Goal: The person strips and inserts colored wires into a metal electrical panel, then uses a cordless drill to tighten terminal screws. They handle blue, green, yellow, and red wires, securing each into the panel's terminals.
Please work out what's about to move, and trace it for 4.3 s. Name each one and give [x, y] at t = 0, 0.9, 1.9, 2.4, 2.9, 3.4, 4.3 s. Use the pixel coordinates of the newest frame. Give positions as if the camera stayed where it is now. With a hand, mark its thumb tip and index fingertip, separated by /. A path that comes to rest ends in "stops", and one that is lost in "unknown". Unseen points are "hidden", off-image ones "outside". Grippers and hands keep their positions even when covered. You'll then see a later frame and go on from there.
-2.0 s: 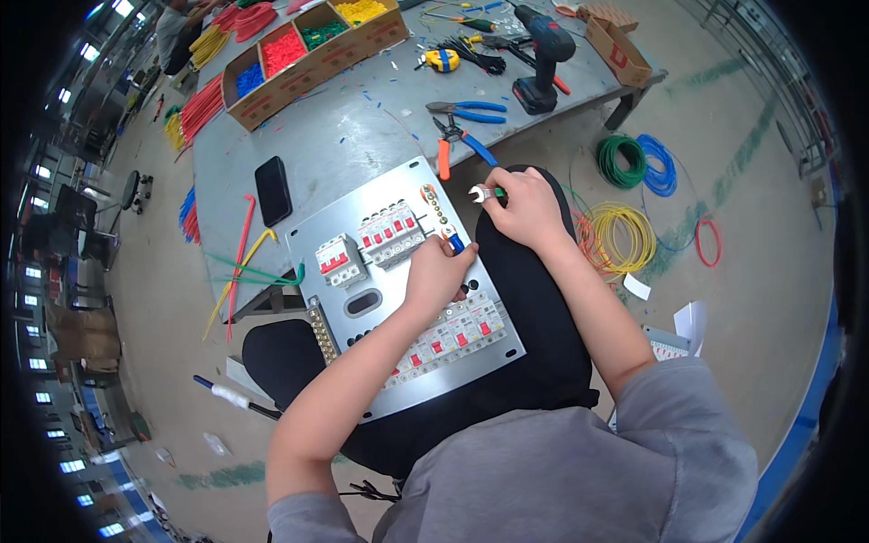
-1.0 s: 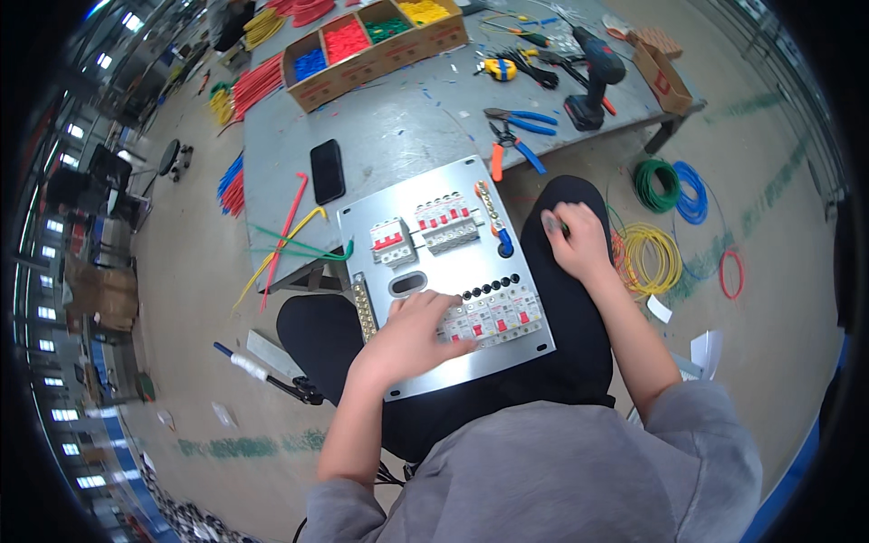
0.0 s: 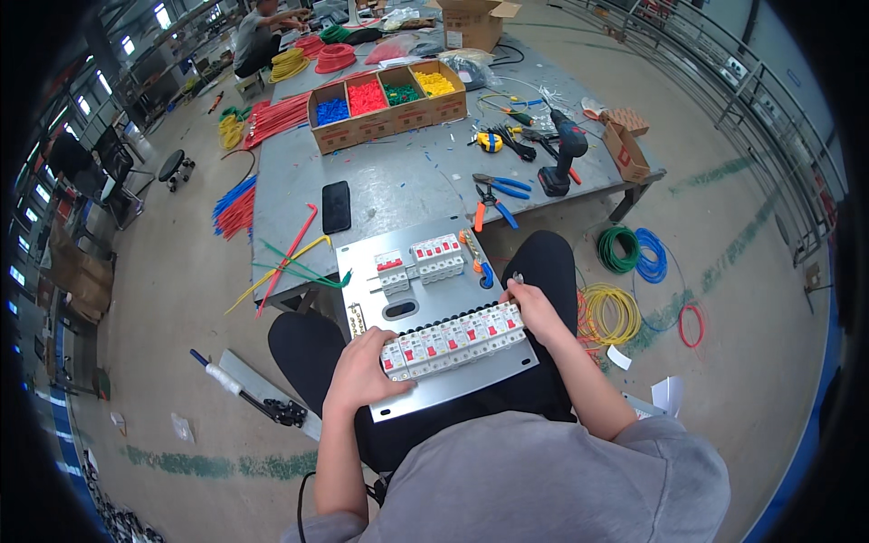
metal electrical panel with breakers: [432, 312] [437, 324] [444, 330] [442, 326] [439, 321] [439, 317] [433, 317]
small green-handled wrench: [519, 282] [519, 264] [458, 193] stops
green wire bundle: [306, 269] [306, 269] [301, 271] [301, 273] [293, 278] [298, 282] [232, 326]
left hand: [410, 382]/[394, 339] [430, 404]/[410, 363] [362, 307]/[351, 299] [355, 292]/[347, 299] [342, 285]/[338, 289] [346, 279]/[341, 280] [197, 311]/[204, 284]
right hand: [511, 279]/[501, 302] [519, 265]/[516, 274] [466, 228]/[470, 239] [468, 224]/[465, 236] [461, 224]/[464, 237] [465, 220]/[465, 232] [475, 218]/[469, 209]

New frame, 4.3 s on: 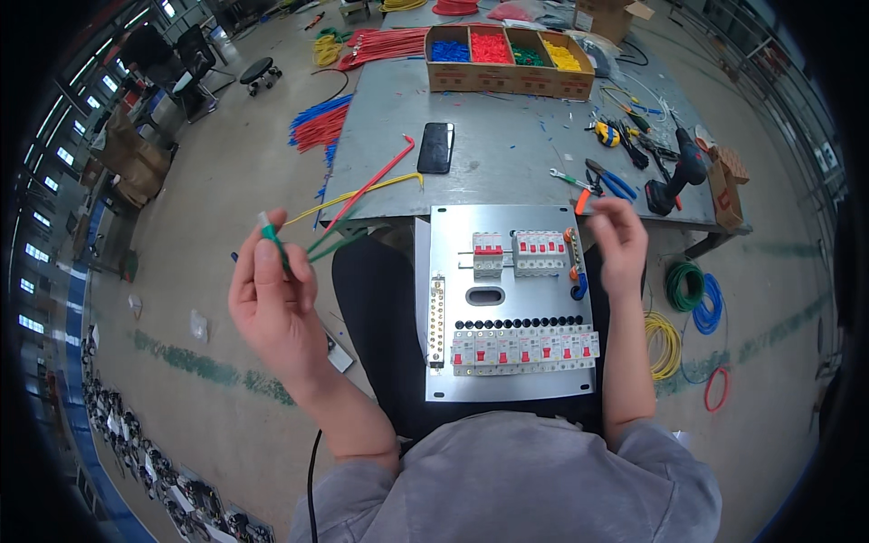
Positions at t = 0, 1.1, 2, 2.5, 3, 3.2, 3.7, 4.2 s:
green wire bundle: [293, 259] [471, 225] [525, 238] [470, 251] [488, 258] [486, 265] [481, 284] [489, 285]
left hand: [256, 243]/[273, 209] [490, 229]/[494, 218] [444, 233]/[464, 238] [475, 262]/[480, 252] [499, 275]/[505, 266] [494, 282]/[498, 273] [483, 301]/[484, 294] [499, 302]/[489, 304]
right hand: [596, 220]/[591, 207] [489, 270]/[473, 233] [516, 245]/[511, 267] [470, 276]/[472, 273] [485, 294]/[489, 284] [484, 296]/[483, 282] [494, 292]/[487, 290] [488, 281]/[495, 297]

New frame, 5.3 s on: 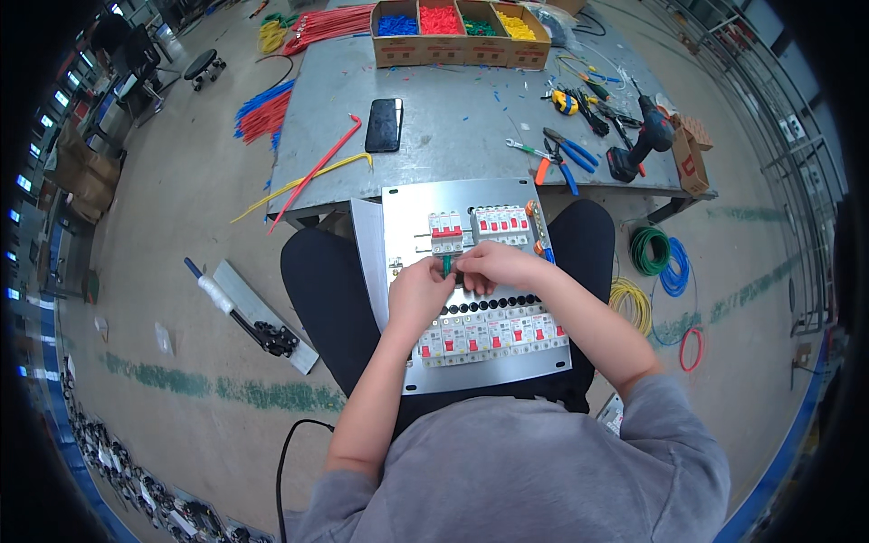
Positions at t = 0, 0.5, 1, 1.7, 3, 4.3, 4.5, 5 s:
cordless drill: [645, 141] [645, 141] [652, 137] [501, 211] [439, 200] [440, 191] [517, 129] [665, 139]
right hand: [458, 264]/[463, 281] [634, 176]/[638, 176] [641, 124]/[646, 127] [565, 247]/[552, 216] [524, 228]/[513, 205] [511, 198]/[517, 186] [561, 161]/[534, 133] [659, 132]/[666, 126]

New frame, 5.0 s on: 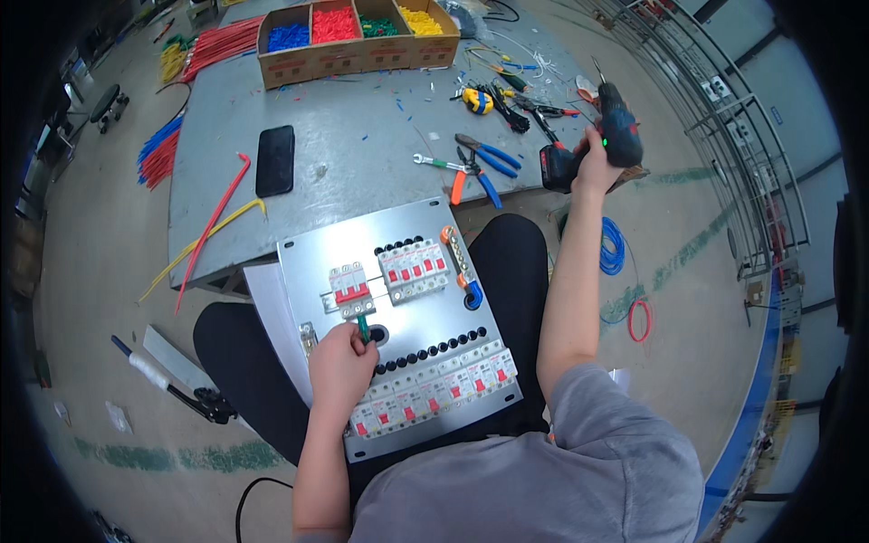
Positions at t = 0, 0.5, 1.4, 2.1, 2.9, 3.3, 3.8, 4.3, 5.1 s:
yellow wire bundle: [198, 242] [198, 242] [216, 212] [232, 392] [319, 335] [275, 349] [361, 293] [357, 335] [353, 333]
cordless drill: [602, 140] [570, 136] stops
left hand: [373, 346]/[359, 347] [369, 351]/[356, 352] [251, 183]/[251, 177] [186, 234]/[266, 147] [375, 267]/[401, 256] [303, 311]/[333, 315] [358, 312]/[361, 308] [366, 347]/[366, 340] [362, 342]/[351, 337]
right hand: [590, 127]/[598, 120] [560, 125]/[564, 128] [541, 200]/[560, 183] [366, 362]/[349, 327] [379, 333]/[376, 323] [359, 351]/[354, 334] [376, 320]/[373, 316] [359, 321]/[358, 325] [362, 328]/[377, 332]

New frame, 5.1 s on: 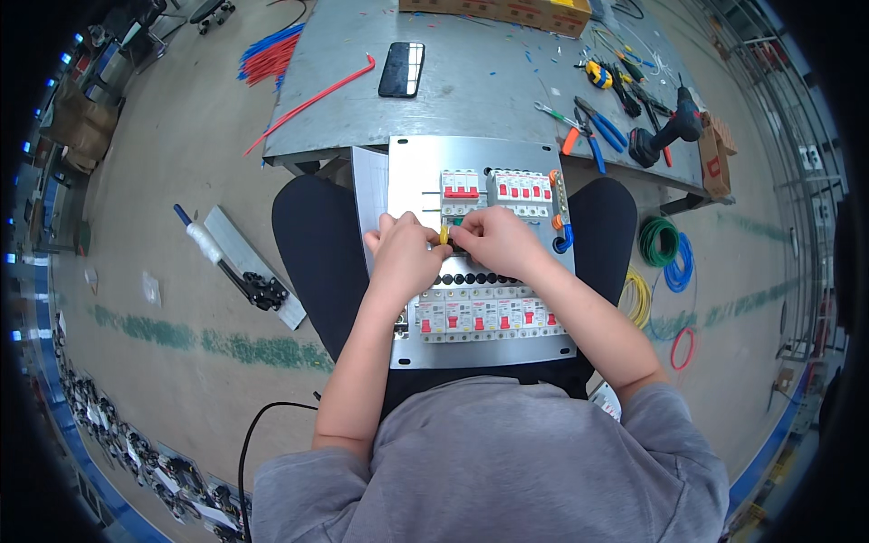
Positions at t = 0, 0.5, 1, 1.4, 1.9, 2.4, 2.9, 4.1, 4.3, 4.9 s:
yellow wire bundle: [444, 236] [446, 238] [443, 239] [441, 239] [445, 232] [447, 244] [455, 241] [468, 235] [465, 235] [462, 239]
cordless drill: [672, 128] [672, 128] [672, 128] [672, 128] [672, 128] [672, 128] [673, 125] [491, 154] [489, 159] [452, 144]
right hand: [454, 235]/[464, 245] [458, 233]/[467, 243] [459, 232]/[471, 243] [459, 235]/[471, 245] [498, 224]/[496, 231] [675, 190]/[684, 188] [666, 118]/[672, 113] [560, 201]/[545, 172] [559, 202]/[544, 176] [519, 173]/[533, 154]

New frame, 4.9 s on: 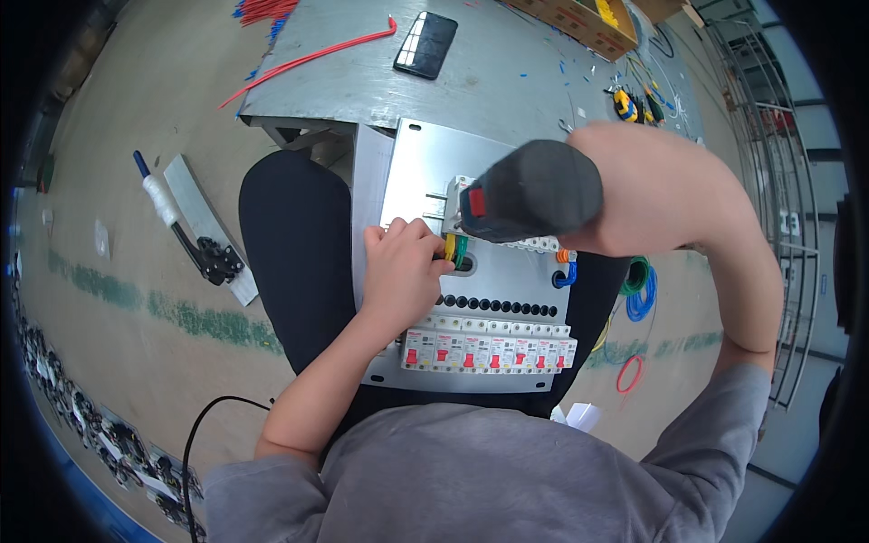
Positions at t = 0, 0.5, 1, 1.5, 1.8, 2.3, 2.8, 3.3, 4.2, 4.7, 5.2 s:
red wire bundle: [308, 57] [308, 57] [308, 57] [308, 57] [308, 57] [308, 57] [303, 62] [346, 8] [613, 363] [534, 290] [508, 261]
cordless drill: [539, 194] [551, 217] [760, 243] [734, 238] [716, 235] [697, 195] [687, 183] stops
left hand: [444, 263]/[439, 257] [447, 263]/[440, 255] [440, 269]/[434, 259] [439, 269]/[429, 266] [435, 269]/[424, 269] [428, 260]/[419, 255] [334, 52]/[328, 46] [354, 8]/[352, 2] [563, 341]/[586, 337] [478, 287]/[494, 264] [468, 264]/[471, 249]
right hand: [569, 225]/[584, 203] [576, 230]/[592, 210] [702, 258]/[712, 208] [706, 219]/[703, 196] [694, 218]/[694, 206] [681, 179]/[683, 179] [645, 194]/[668, 197] [634, 276]/[643, 267] [651, 412]/[622, 383] [521, 299]/[523, 293] [485, 271]/[482, 264]

